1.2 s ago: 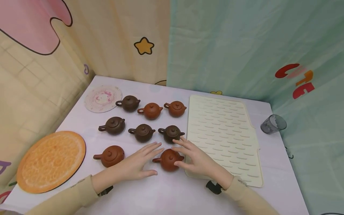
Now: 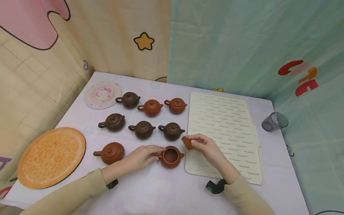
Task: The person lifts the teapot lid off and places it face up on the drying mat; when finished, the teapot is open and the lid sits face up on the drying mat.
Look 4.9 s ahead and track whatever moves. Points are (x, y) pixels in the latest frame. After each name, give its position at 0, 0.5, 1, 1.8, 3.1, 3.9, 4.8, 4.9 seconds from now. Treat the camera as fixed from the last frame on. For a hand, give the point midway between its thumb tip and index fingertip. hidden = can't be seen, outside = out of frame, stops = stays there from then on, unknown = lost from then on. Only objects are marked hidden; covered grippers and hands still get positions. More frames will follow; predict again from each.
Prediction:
red clay teapot lid: (187, 143) (206, 143) (205, 148) stops
dark brown teapot lid: (172, 128) (172, 128) (172, 128) (172, 128) (172, 128) (172, 128) (209, 118) (210, 117)
left hand: (160, 155) (160, 155) (161, 154) (161, 155) (165, 126) stops
right hand: (187, 142) (206, 140) (204, 143) (203, 145) (175, 122) (170, 128) (211, 114) (212, 113)

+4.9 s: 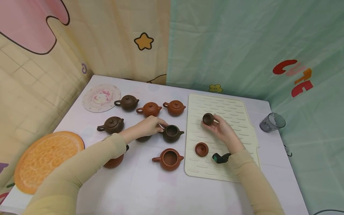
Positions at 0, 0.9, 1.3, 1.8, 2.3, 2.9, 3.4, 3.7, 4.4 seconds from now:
dark brown teapot lid: (208, 119) (201, 124) stops
left hand: (164, 129) (165, 129) (165, 129) (164, 123) (166, 99) (168, 102) stops
right hand: (211, 115) (204, 120) (204, 120) (207, 115) (189, 96) (175, 102) (175, 103) (175, 104) (180, 98)

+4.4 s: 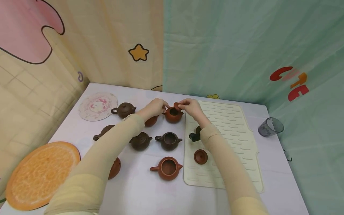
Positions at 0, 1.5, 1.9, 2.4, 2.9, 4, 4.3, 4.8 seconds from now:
small red clay teapot lid: (177, 106) (205, 111) stops
left hand: (166, 110) (166, 110) (166, 110) (166, 110) (162, 103) (136, 114) stops
right hand: (177, 105) (207, 108) (207, 109) (206, 109) (207, 104) (144, 110) stops

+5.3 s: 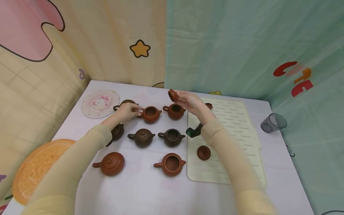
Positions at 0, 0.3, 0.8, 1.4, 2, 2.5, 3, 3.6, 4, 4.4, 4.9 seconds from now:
red clay teapot lid: (173, 96) (206, 102) (225, 116) (224, 124) stops
dark brown teapot lid: (143, 135) (143, 135) (143, 135) (143, 135) (143, 135) (143, 135) (143, 135) (142, 134) (142, 134) (142, 129) (188, 122)
left hand: (140, 112) (140, 112) (140, 112) (140, 112) (140, 111) (136, 115) (129, 131) (131, 134) stops
right hand: (175, 93) (206, 96) (229, 110) (226, 118) (226, 117) (211, 107) (157, 118) (137, 133) (138, 135) (140, 127) (188, 119)

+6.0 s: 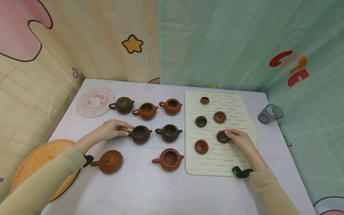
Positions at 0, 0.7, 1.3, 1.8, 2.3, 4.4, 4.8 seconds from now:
red clay teapot lid: (109, 159) (109, 159) (109, 159) (109, 159) (109, 159) (245, 145) (244, 154)
left hand: (129, 132) (129, 132) (116, 125) (98, 156) (100, 161) stops
right hand: (225, 131) (225, 130) (220, 123) (140, 139) (105, 158) (242, 140) (244, 150)

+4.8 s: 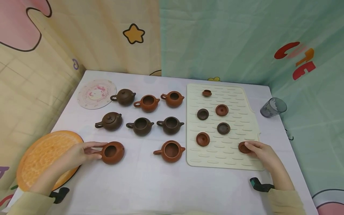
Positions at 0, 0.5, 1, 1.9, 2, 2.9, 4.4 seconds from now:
dark brown teapot lid: (110, 118) (110, 118) (110, 118) (109, 118) (109, 118) (107, 107) (251, 113)
left hand: (103, 152) (103, 152) (94, 136) (103, 119) stops
right hand: (246, 143) (246, 142) (238, 121) (106, 114) (105, 116) (106, 105) (254, 107)

